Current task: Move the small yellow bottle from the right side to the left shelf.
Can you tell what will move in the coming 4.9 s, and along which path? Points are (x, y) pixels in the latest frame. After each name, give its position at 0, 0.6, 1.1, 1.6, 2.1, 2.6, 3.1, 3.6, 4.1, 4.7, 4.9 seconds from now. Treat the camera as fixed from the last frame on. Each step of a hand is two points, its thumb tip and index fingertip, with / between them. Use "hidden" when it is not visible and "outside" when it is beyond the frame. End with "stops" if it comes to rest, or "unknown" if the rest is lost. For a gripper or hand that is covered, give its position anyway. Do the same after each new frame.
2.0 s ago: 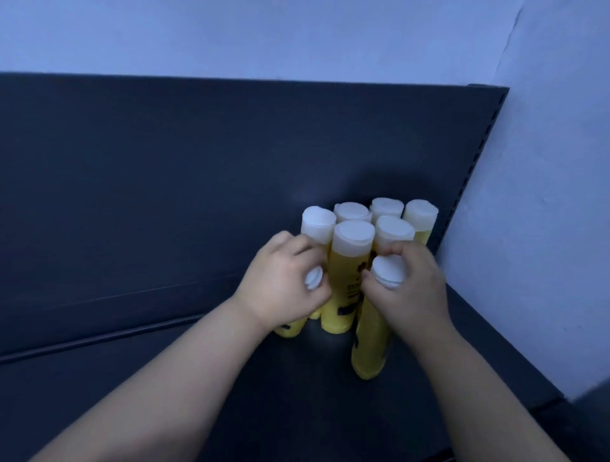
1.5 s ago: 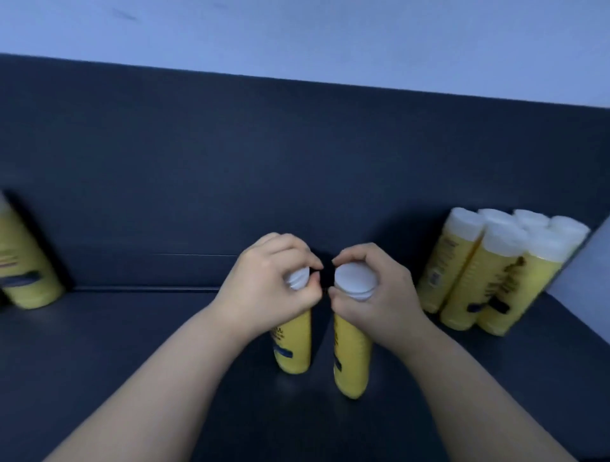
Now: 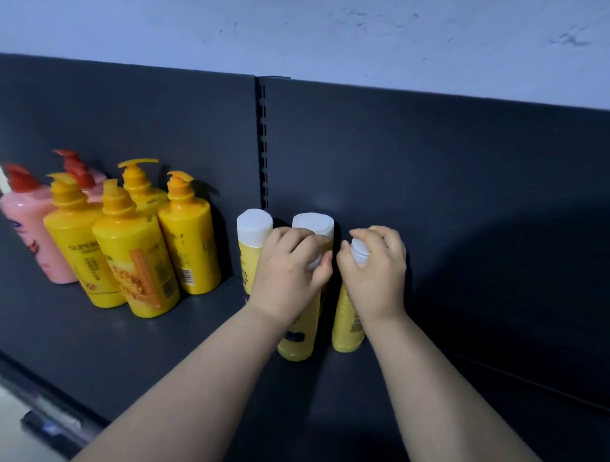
small yellow bottle with white cap: (301, 314) (294, 302) stops
small yellow bottle with white cap: (350, 305) (355, 287) stops
left hand: (324, 247)/(321, 240) (310, 301)/(323, 242) outside/(438, 424) unknown
right hand: (347, 247)/(352, 235) (333, 286)/(369, 245) outside/(465, 409) unknown

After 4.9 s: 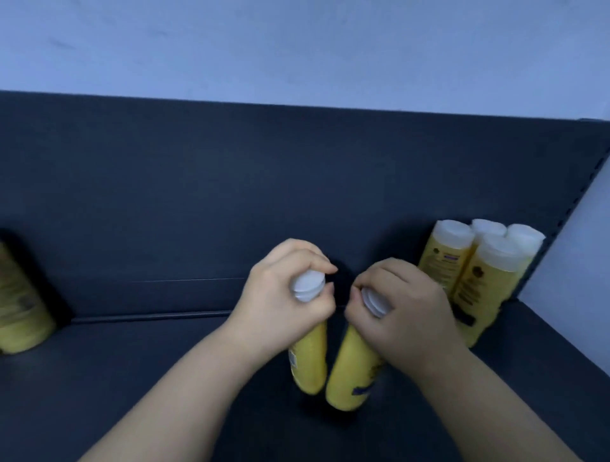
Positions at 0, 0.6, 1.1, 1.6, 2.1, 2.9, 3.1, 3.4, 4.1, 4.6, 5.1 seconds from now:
small yellow bottle with white cap: (309, 338) outside outside outside outside outside stops
small yellow bottle with white cap: (358, 354) outside outside outside outside stops
left hand: (329, 286)/(334, 276) outside outside outside outside outside outside unknown
right hand: (356, 287)/(356, 288) outside outside outside outside outside unknown

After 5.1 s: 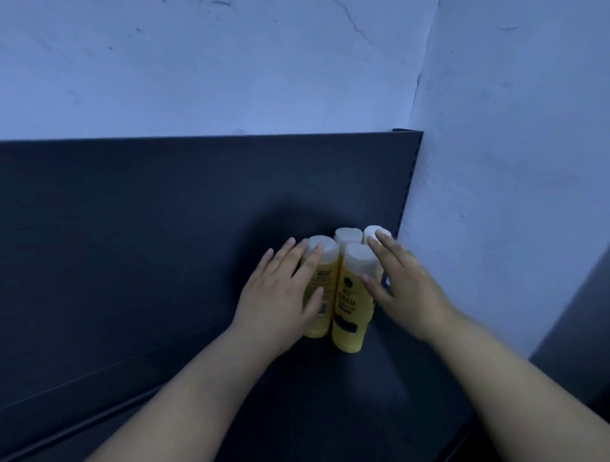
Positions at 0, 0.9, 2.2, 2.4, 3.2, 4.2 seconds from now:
small yellow bottle with white cap: (321, 286) (321, 297) outside hidden hidden hidden
small yellow bottle with white cap: (355, 298) (357, 305) outside hidden outside outside
left hand: (325, 282)/(320, 235) (341, 244)/(327, 240) unknown
right hand: (362, 274)/(369, 232) (346, 252)/(361, 242) outside unknown

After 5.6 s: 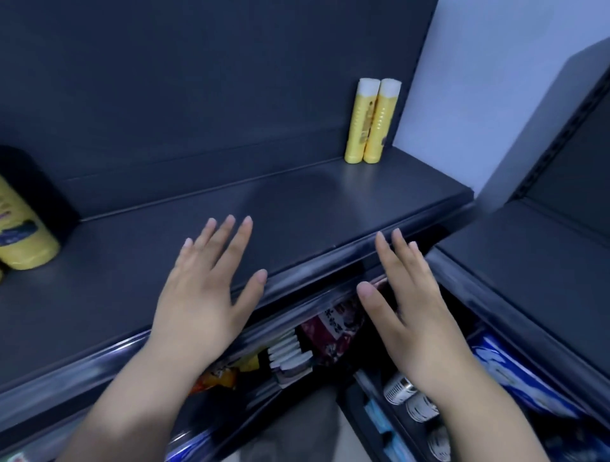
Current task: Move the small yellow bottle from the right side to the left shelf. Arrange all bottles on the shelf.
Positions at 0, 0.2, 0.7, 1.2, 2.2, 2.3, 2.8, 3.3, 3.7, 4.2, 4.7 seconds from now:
small yellow bottle with white cap: (360, 121) (360, 121) (360, 121) (360, 121) (269, 176) (207, 201) outside outside outside stops
small yellow bottle with white cap: (381, 121) (381, 121) (381, 121) (381, 121) (306, 164) (248, 184) (20, 249) (1, 229) (4, 223) stops
left hand: (261, 271)/(240, 216) (297, 238)/(281, 190) (329, 148)/(320, 113) (381, 97)/(375, 77) (278, 139)/(273, 111) (220, 157)/(212, 125) outside outside outside unknown
right hand: (361, 284)/(374, 227) (360, 241)/(370, 198) (381, 139)/(388, 103) (401, 92)/(402, 66) (283, 138)/(291, 114) (220, 153)/(233, 127) outside outside outside unknown

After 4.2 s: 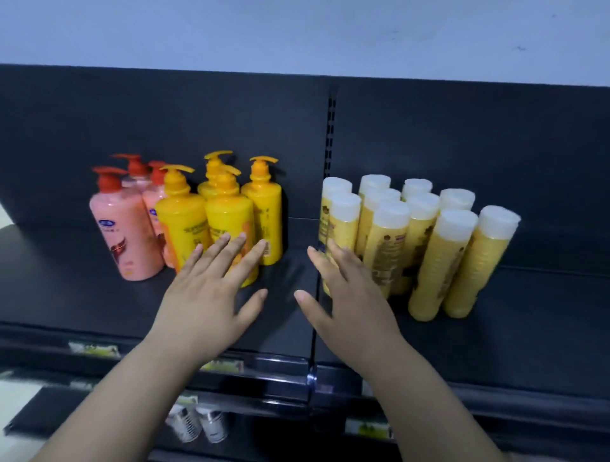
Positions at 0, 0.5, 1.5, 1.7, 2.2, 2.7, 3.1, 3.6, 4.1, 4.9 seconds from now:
pink pump bottle: (126, 231) (126, 231) (122, 228) (121, 226) (95, 236) (98, 236) (94, 236) (81, 231) (81, 231) (90, 226)
pink pump bottle: (136, 186) (136, 186) (136, 186) (136, 186) (134, 201) (107, 211) (117, 203) (126, 204) (114, 195) (43, 165)
large yellow pump bottle: (183, 227) (183, 227) (183, 227) (183, 227) (183, 227) (183, 227) (183, 227) (183, 227) (183, 227) (169, 235)
left hand: (264, 292)/(259, 246) (225, 280)/(227, 243) (111, 216)/(103, 175) (120, 226)/(120, 189) (128, 201)/(133, 164) (110, 183)/(115, 172) (124, 208)/(127, 173) (130, 206)/(131, 168) (115, 195)/(116, 159) (118, 222)/(107, 174)
right hand: (297, 289)/(308, 241) (238, 261)/(250, 222) (100, 226)/(120, 197) (86, 215)/(126, 192) (66, 217)/(86, 195) (72, 214)/(103, 192) (73, 214)/(103, 197) (67, 212)/(94, 190) (64, 217)/(109, 191) (173, 230)/(187, 198)

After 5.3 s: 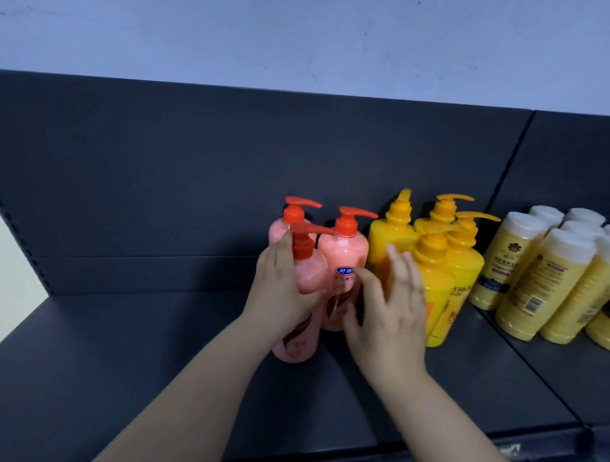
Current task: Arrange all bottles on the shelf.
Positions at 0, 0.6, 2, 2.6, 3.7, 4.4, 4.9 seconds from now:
pink pump bottle: (300, 300) (286, 305) (309, 292) (313, 290) (328, 262) stops
pink pump bottle: (286, 233) (286, 233) (312, 237) (310, 234) (312, 244) (323, 233) (323, 233)
pink pump bottle: (342, 273) (336, 285) (339, 341) (336, 341) (346, 339) (348, 343) (373, 351)
large yellow pump bottle: (426, 291) (426, 291) (426, 291) (426, 291) (426, 291) (426, 291) (420, 310)
left hand: (333, 289)/(298, 231) (312, 301)/(278, 228) (312, 246)/(311, 216) (313, 277)/(318, 235) (283, 248)/(310, 215) (324, 300)/(334, 258) (391, 304)/(374, 244)
right hand: (354, 305)/(359, 271) (323, 266)/(354, 240) (324, 342)/(348, 275) (320, 334)/(346, 274) (326, 318)/(346, 255) (326, 317)/(351, 253) (456, 282)/(439, 282)

